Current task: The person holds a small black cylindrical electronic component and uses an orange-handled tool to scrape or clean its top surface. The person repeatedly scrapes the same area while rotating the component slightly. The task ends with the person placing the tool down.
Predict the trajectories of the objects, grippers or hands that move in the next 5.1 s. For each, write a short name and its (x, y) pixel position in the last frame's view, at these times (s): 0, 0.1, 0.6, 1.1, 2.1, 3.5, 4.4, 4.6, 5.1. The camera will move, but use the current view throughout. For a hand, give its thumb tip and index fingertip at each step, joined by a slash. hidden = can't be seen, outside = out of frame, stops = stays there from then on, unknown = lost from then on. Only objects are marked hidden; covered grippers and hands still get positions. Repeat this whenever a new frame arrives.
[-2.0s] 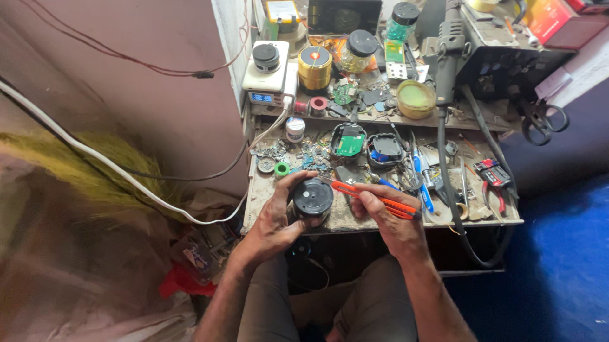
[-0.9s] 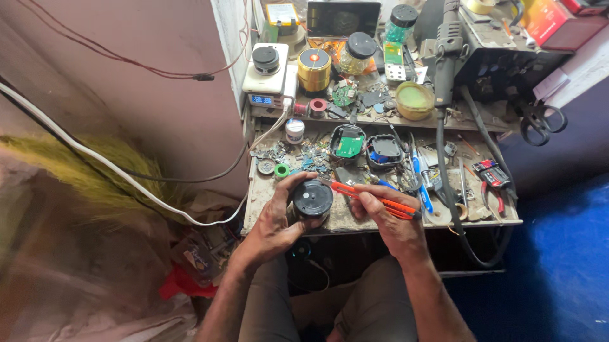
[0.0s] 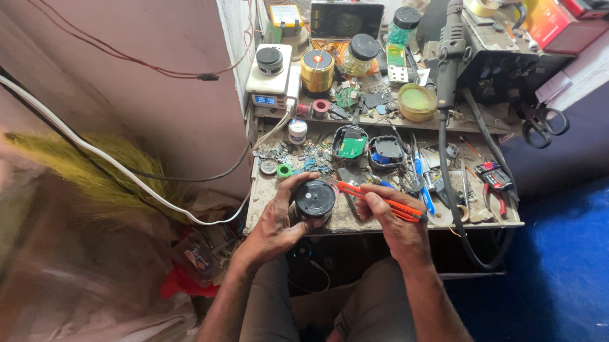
orange utility knife: (378, 201) (379, 201) (387, 210) (366, 211) (352, 213) (354, 221) stops
left hand: (321, 226)/(310, 173) (319, 226)/(315, 174) (313, 229)/(312, 187) (315, 228)/(297, 160) stops
right hand: (372, 198)/(364, 187) (372, 199)/(365, 188) (385, 205)/(377, 195) (357, 206)/(351, 194) (340, 206)/(336, 194) (343, 212)/(343, 198) (339, 213)/(340, 202) stops

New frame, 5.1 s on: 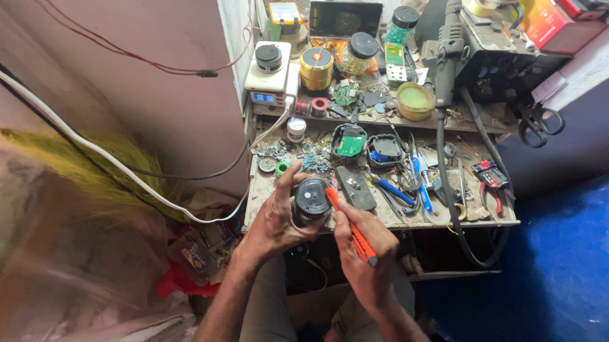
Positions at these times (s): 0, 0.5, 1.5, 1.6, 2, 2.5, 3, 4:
right hand: (340, 214)/(341, 202) (332, 214)/(334, 200) (335, 209)/(336, 196) (337, 210)/(338, 197) (330, 212)/(329, 198) (341, 208)/(339, 193) stops

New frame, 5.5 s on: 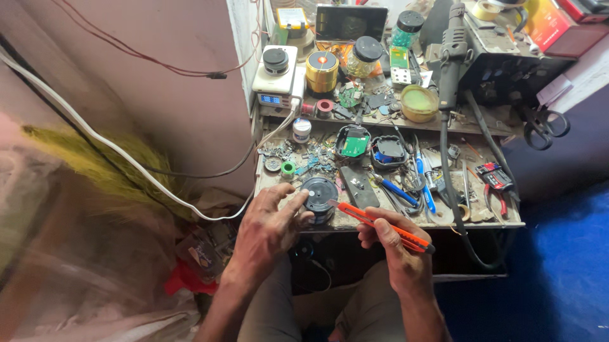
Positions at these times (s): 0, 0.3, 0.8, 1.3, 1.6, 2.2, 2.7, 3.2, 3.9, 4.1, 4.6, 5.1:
orange utility knife: (383, 226) (382, 226) (361, 198) (357, 197) (356, 194) (372, 191) (386, 197) (402, 235) (392, 238) (390, 237) (388, 226) (355, 214)
left hand: (309, 218)/(306, 191) (301, 219)/(287, 216) (326, 222)/(287, 171) (323, 221)/(284, 174) (324, 220)/(282, 173) (324, 222)/(284, 173) (327, 222)/(294, 171) (315, 218)/(298, 198) (310, 218)/(302, 200) (318, 217)/(295, 191) (320, 221)/(301, 153) (331, 218)/(292, 163)
right hand: (381, 223)/(371, 210) (383, 222)/(372, 209) (352, 194)/(346, 186) (348, 196)/(341, 187) (350, 191)/(341, 185) (369, 187)/(357, 183) (385, 192)/(373, 189) (405, 230)/(391, 225) (392, 234)/(380, 227) (392, 234)/(379, 226) (398, 227)/(385, 208) (355, 209)/(345, 196)

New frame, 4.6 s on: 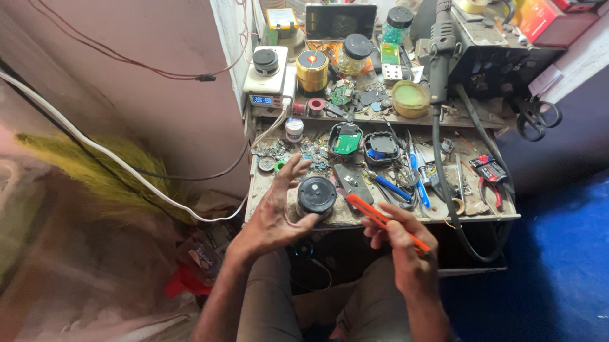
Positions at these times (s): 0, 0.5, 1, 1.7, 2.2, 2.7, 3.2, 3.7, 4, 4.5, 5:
orange utility knife: (385, 222) (351, 211) (356, 210) (349, 214) (358, 207) (355, 207) (363, 208) (356, 208) (358, 207) (363, 202) (355, 201)
left hand: (317, 220)/(296, 153) (329, 217)/(287, 163) (329, 217)/(309, 177) (323, 216)/(307, 176) (327, 217)/(310, 177) (326, 217)/(309, 177) stops
right hand: (395, 223)/(382, 205) (351, 207)/(342, 194) (354, 205)/(344, 195) (348, 208)/(337, 200) (356, 202)/(348, 191) (353, 202)/(343, 192) (364, 203)/(352, 196) (354, 204)/(341, 199) (358, 203)/(345, 197) (363, 199)/(350, 193) (356, 201)/(344, 193)

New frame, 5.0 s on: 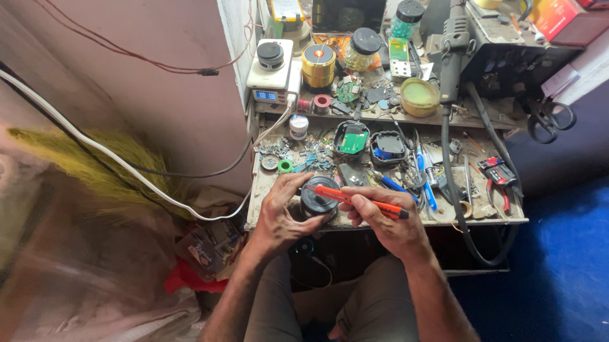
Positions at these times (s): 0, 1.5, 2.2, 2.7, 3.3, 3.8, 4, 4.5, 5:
orange utility knife: (358, 200) (352, 216) (348, 223) (359, 217) (347, 227) (358, 218) (350, 224) stops
right hand: (359, 200)/(346, 191) (348, 215)/(339, 201) (344, 220)/(337, 205) (353, 214)/(346, 198) (342, 223)/(337, 208) (353, 215)/(348, 199) (345, 223)/(337, 208) stops

